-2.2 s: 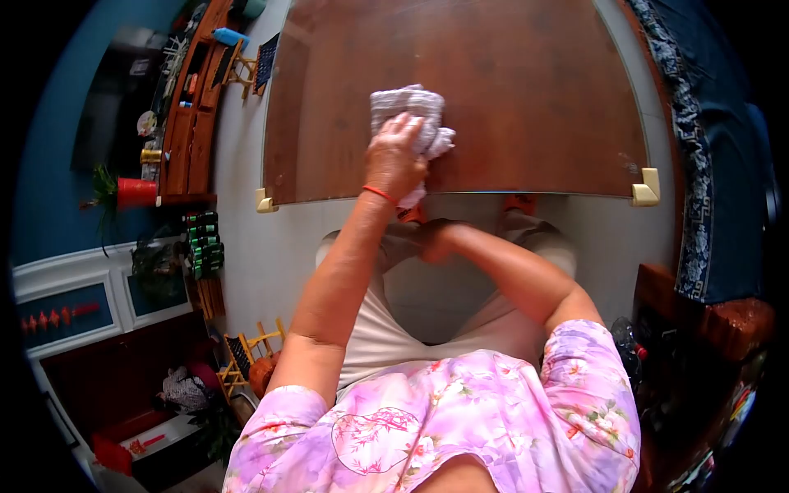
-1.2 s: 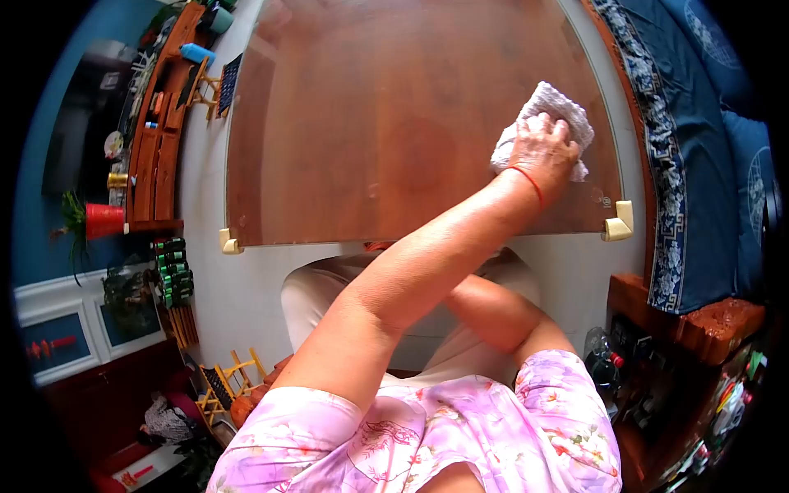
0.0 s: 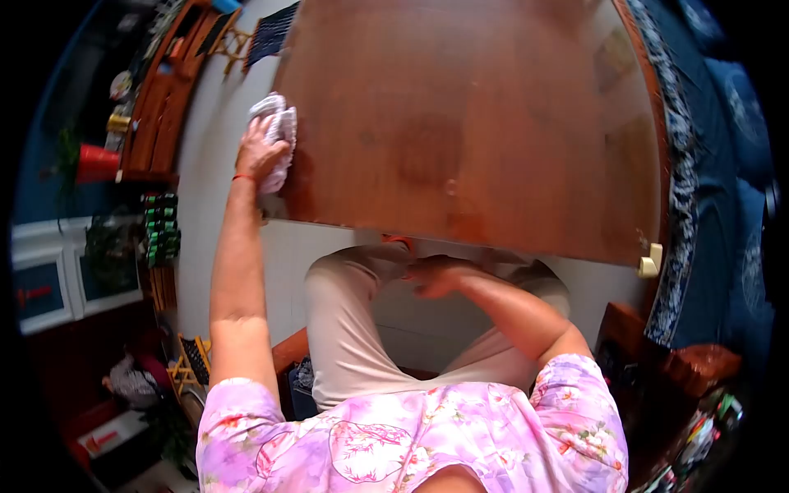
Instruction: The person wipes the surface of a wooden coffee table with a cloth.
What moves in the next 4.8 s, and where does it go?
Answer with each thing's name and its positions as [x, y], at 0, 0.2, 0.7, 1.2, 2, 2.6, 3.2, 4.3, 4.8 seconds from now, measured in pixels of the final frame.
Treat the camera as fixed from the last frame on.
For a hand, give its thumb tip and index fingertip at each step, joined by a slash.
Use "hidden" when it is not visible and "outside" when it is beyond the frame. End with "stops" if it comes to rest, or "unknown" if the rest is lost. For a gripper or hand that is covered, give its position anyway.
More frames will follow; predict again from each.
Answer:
pale lilac cleaning cloth: [274, 139] [273, 135] [429, 114] [596, 154] [619, 180] [496, 173] [479, 185] [573, 225] [421, 180]
left hand: [281, 143]/[271, 113] [282, 135]/[274, 113] [430, 139]/[443, 113] [594, 189]/[608, 171] [615, 214]/[628, 206] [505, 207]/[517, 183] [493, 215]/[496, 193] [584, 251]/[587, 235] [444, 206]/[442, 183]
right hand: [422, 296]/[415, 280] [421, 295]/[409, 276] [406, 288]/[389, 272] [427, 283]/[416, 268] [409, 287]/[403, 271] [446, 296]/[447, 270] [562, 316]/[578, 310] [555, 297]/[570, 292] [555, 301]/[566, 296]

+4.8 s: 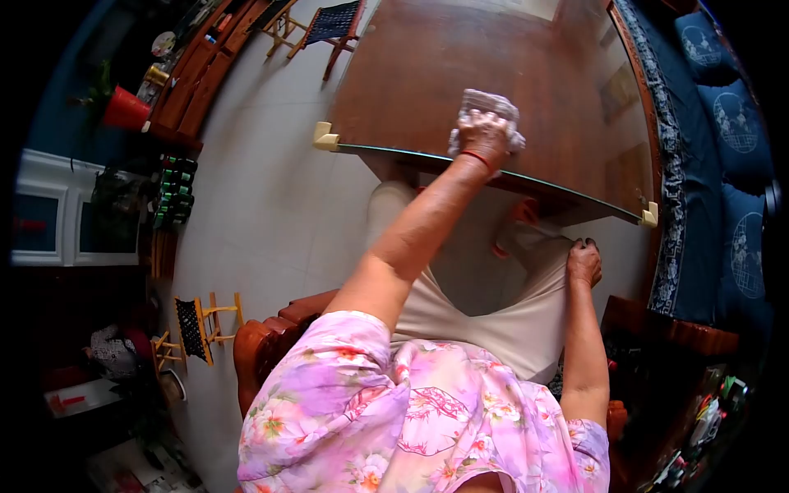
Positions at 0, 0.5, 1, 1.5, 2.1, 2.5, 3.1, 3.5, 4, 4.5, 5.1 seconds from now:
pale lilac cleaning cloth: [487, 124] [402, 119] [405, 116] [485, 108] [621, 167] [540, 109] [431, 107] [422, 108] [424, 98] [469, 102] [637, 175]
left hand: [503, 144]/[502, 129] [403, 94]/[374, 80] [406, 139]/[420, 105] [485, 125]/[501, 106] [622, 194]/[633, 179] [550, 125]/[554, 113] [448, 120]/[442, 84] [370, 157]/[365, 146] [365, 119]/[358, 105] [364, 111]/[357, 104] [367, 110]/[361, 109]
right hand: [581, 240]/[587, 241] [580, 239]/[583, 245] [586, 245]/[588, 245] [581, 239]/[583, 242] [589, 242]/[588, 250] [587, 244]/[586, 248] [585, 242]/[589, 243] [505, 208]/[513, 183] [394, 126]/[407, 94] [454, 129]/[458, 100] [626, 185]/[640, 169]

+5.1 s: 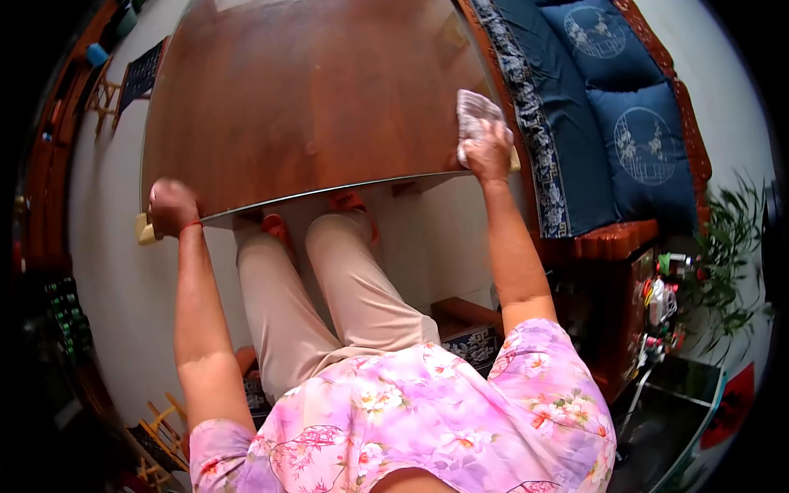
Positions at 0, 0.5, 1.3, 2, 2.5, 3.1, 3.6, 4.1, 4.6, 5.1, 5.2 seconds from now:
pale lilac cleaning cloth: [481, 124] [404, 125] [405, 153] [428, 135] [350, 145] [457, 112] [455, 114] [454, 122] [344, 160] [476, 150] [484, 149]
left hand: [170, 183]/[166, 183] [170, 181]/[165, 178] [169, 182]/[164, 178] [171, 182]/[165, 179] [170, 182]/[164, 177] [169, 181]/[162, 176] [169, 181]/[163, 175] [166, 189]/[169, 182] [249, 253]/[249, 248] stops
right hand: [471, 141]/[483, 119] [389, 156]/[406, 127] [426, 190]/[427, 154] [418, 164]/[431, 137] [366, 174]/[356, 147] [424, 153]/[462, 107] [423, 155]/[457, 109] [441, 141]/[451, 112] [338, 197]/[337, 167] [476, 182]/[483, 149] [479, 179]/[490, 148]

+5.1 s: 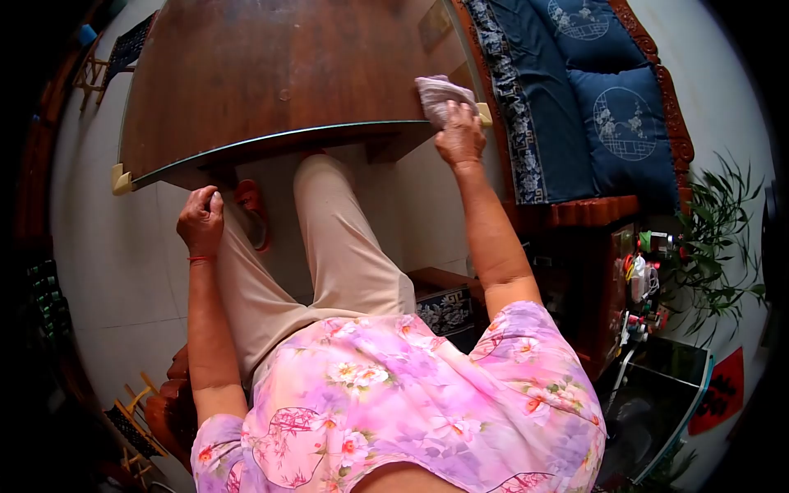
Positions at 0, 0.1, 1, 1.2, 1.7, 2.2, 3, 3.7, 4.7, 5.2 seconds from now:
pale lilac cleaning cloth: [446, 102] [454, 102] [176, 142] [198, 131] [383, 72] [461, 71] [199, 91] [128, 129] [451, 65] [445, 47]
left hand: [215, 193]/[215, 188] [217, 191]/[216, 187] [200, 194]/[195, 197] [195, 200]/[194, 197] [202, 203]/[201, 199] [200, 202]/[198, 202] [194, 197]/[193, 197] [190, 192]/[189, 192] [201, 196]/[198, 196] [202, 186]/[197, 190]
right hand: [446, 131]/[453, 100] [449, 129]/[461, 100] [164, 177]/[162, 158] [191, 163]/[184, 144] [377, 91]/[380, 68] [445, 80]/[458, 69] [199, 112]/[193, 91] [130, 152]/[120, 141] [441, 78]/[449, 61] [433, 45]/[445, 38]

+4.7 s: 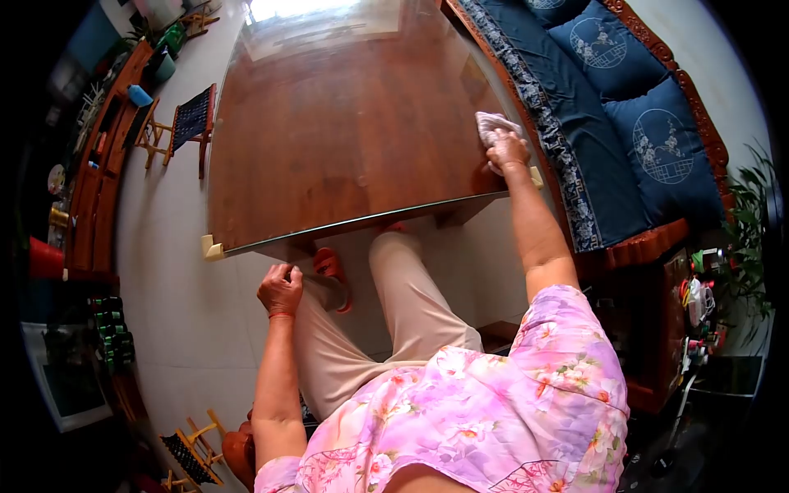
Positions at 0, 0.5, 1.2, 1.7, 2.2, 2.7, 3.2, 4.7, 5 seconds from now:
pale lilac cleaning cloth: [499, 136] [491, 117] [276, 139] [221, 172] [284, 139] [408, 116] [508, 141] [419, 181] [508, 175]
right hand: [493, 150]/[497, 132] [480, 118]/[489, 107] [272, 155]/[265, 138] [226, 194]/[213, 186] [281, 162]/[275, 143] [400, 129]/[403, 110] [499, 148]/[510, 140] [427, 210]/[420, 183] [505, 194]/[510, 170]

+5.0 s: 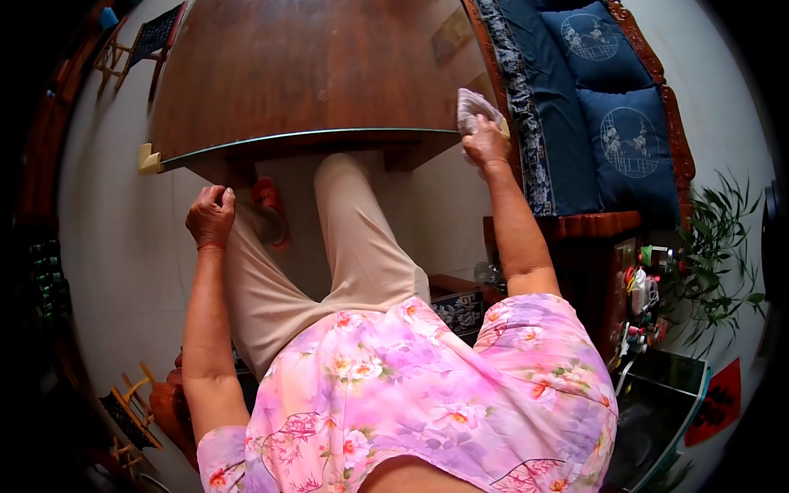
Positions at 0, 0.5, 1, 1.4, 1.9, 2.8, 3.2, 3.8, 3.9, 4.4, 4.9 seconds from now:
pale lilac cleaning cloth: [478, 118] [424, 114] [297, 111] [322, 71] [305, 86] [250, 86] [172, 116] [387, 80] [403, 81] [288, 81] [181, 103]
left hand: [227, 189]/[223, 192] [233, 184]/[229, 186] [222, 195]/[218, 196] [212, 180]/[212, 176] [313, 81]/[304, 61] [262, 107]/[258, 84] [184, 123]/[176, 106] [400, 103]/[404, 86] [415, 104]/[419, 88] [297, 104]/[298, 80] [193, 107]/[187, 90]
right hand: [472, 136]/[480, 114] [415, 137]/[422, 110] [300, 105]/[289, 93] [296, 87]/[330, 53] [382, 119]/[371, 127] [293, 195]/[283, 190] [307, 201]/[299, 197] [301, 188]/[288, 182] [299, 188]/[286, 181] [284, 192]/[270, 188] [314, 197]/[306, 190]

